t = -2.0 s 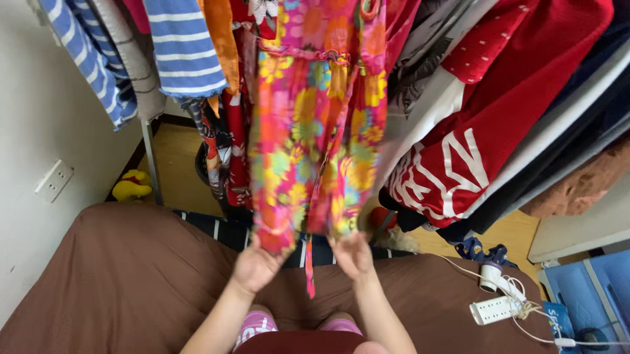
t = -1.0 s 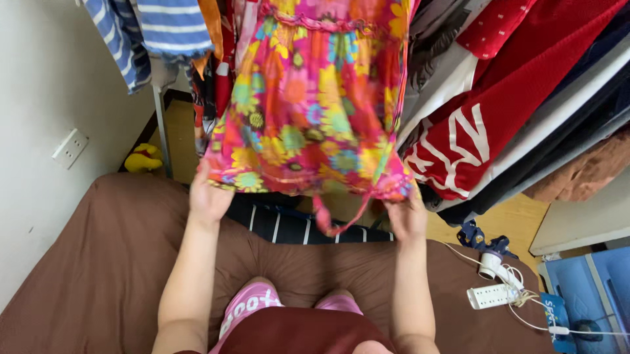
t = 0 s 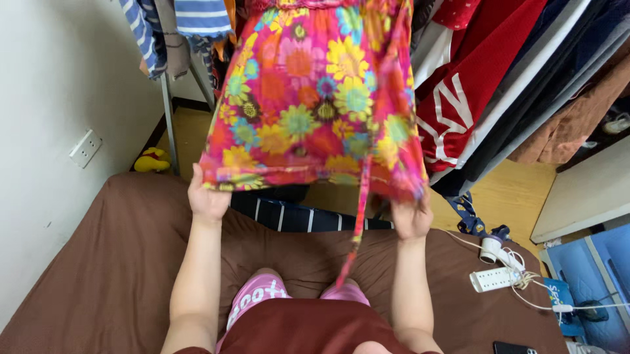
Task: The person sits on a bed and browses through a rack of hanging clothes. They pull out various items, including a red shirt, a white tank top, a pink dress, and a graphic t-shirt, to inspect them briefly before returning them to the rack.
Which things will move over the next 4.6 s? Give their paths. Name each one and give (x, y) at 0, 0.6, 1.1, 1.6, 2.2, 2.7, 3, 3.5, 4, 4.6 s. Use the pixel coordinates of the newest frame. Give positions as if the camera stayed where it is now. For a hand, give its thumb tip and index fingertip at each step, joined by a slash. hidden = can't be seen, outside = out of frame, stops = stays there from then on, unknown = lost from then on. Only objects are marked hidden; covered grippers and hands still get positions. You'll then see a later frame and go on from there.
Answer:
multicolored floral dress: (315, 79) (324, 78) (341, 78) outside outside outside outside outside stops
left hand: (192, 163)/(211, 146) (197, 163)/(216, 146) (265, 112)/(268, 115) outside outside outside outside (276, 50)/(262, 28) (288, 38)/(278, 19) (313, 41)/(322, 48)
right hand: (433, 196)/(424, 175) (425, 198)/(415, 177) (350, 236)/(334, 227) (393, 32)/outside outside outside outside (282, 41)/(297, 4) (350, 72)/(351, 68) (377, 79)/(381, 74)

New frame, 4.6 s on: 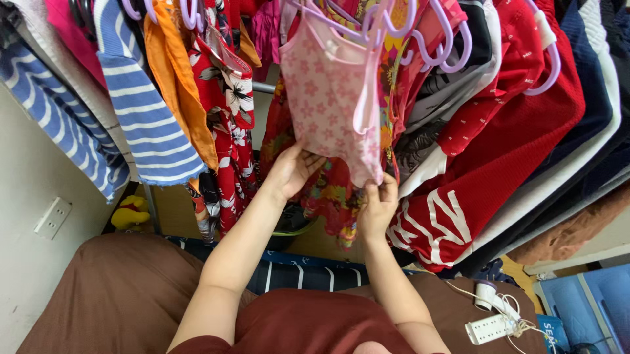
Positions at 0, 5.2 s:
light pink flower-print tank top: (330, 103) (300, 90)
right hand: (373, 182)/(378, 175) outside

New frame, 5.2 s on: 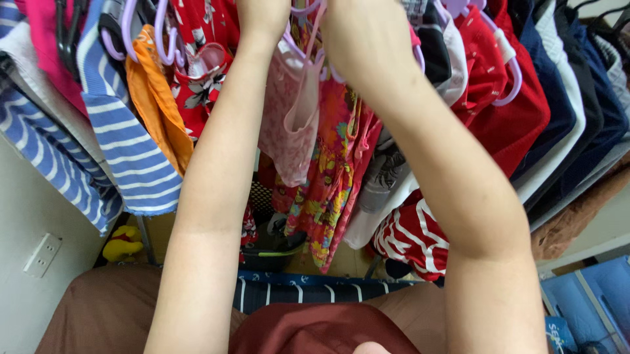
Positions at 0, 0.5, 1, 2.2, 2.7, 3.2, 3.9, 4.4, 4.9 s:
light pink flower-print tank top: (293, 118) (299, 121) (302, 124) (328, 116) (328, 116) (328, 116) hidden hidden hidden
red dress with white flowers: (202, 88) (202, 88) (202, 88) (282, 165) (286, 164) (295, 171) (300, 159) (312, 165) (315, 191)
right hand: (335, 18)/(335, 8) (352, 38)/(343, 7) (349, 52)/(354, 13) (306, 233)/(313, 222) (311, 246)/(321, 230) (311, 252)/(321, 235) (341, 263)/(350, 260) (386, 268)/(389, 267) (389, 278)/(382, 271)

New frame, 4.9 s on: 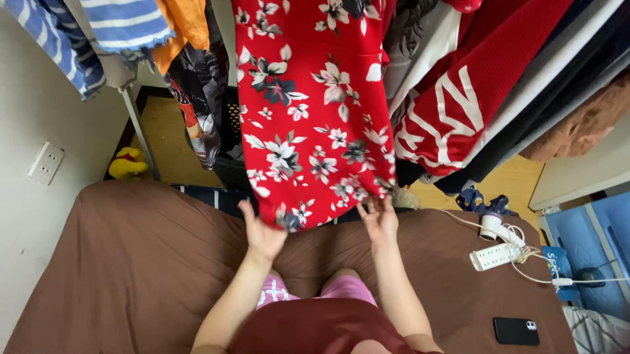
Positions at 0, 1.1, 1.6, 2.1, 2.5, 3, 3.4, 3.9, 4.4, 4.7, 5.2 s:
red dress with white flowers: (313, 98) (318, 79) (311, 88) (308, 100) (303, 95) (307, 101) (315, 107) (278, 39) (285, 46) (271, 3) outside
left hand: (245, 198)/(267, 185) (184, 192)/(204, 177) (162, 210)/(184, 186) (160, 225)/(184, 198) (165, 222)/(179, 198) (169, 232)/(191, 207) (188, 230)/(208, 211) (221, 203)/(229, 190) outside outside outside
right hand: (389, 195)/(383, 190) (453, 220)/(433, 196) (451, 221)/(435, 195) (442, 232)/(427, 204) (441, 227)/(422, 201) (444, 238)/(427, 210) (435, 246)/(419, 217) (369, 253)/(357, 234) (360, 64)/(348, 34) outside (300, 28)/outside

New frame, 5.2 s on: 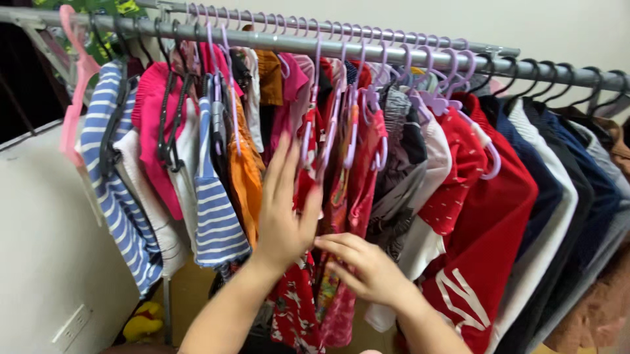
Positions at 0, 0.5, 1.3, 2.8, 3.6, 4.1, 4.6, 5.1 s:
orange patterned garment: (246, 172) (246, 172) (251, 186) (285, 207) (365, 206) stops
gray number 10 anime jersey: (220, 138) (220, 138) (220, 138) (220, 138) (220, 138) (231, 190) (252, 202) (290, 225)
left hand: (311, 184)/(287, 143) (247, 178)/(205, 142) (242, 124)/(238, 118) (297, 143)/(287, 125) (265, 277)/(264, 265) (246, 269)/(229, 239) (248, 293)/(228, 280) (256, 301)/(271, 293)
right hand: (328, 267)/(317, 241) (248, 272)/(262, 218) (278, 294)/(281, 249) (276, 215)/(310, 175) (263, 322)/(267, 308) (234, 272)/(247, 241) (296, 300)/(304, 279) (378, 339)/(377, 331)

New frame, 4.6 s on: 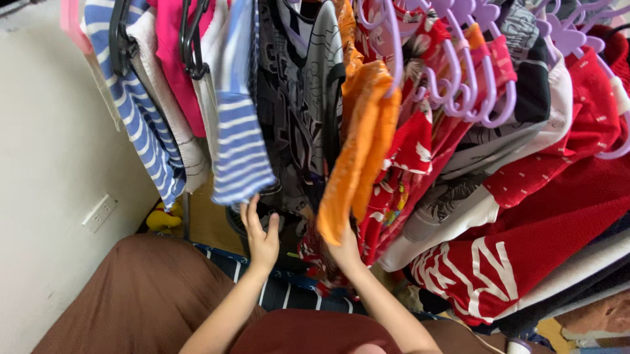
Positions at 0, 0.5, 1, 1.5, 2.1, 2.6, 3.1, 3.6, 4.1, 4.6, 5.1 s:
gray number 10 anime jersey: (300, 123) (338, 159) (345, 197) (334, 252) (342, 248) (341, 245) (344, 305) (347, 292) (346, 276) outside (351, 322)
left hand: (275, 216)/(257, 197) (280, 219)/(295, 214) (271, 254)/(274, 248) (247, 279)/(251, 281) (243, 267)/(246, 265) (245, 269)/(250, 264) (230, 282)/(227, 269) (232, 288)/(231, 279) (241, 288)/(250, 284) (232, 344)/(246, 325) (234, 298)/(240, 290)
right hand: (321, 230)/(333, 213) (394, 285)/(394, 277) (434, 295)/(441, 290) (427, 311)/(435, 303) (421, 310)/(419, 305) (423, 305)/(419, 296) (444, 348)/(450, 327) outside/(447, 346) (424, 335)/(419, 323) outside/(443, 348) outside/(449, 348)

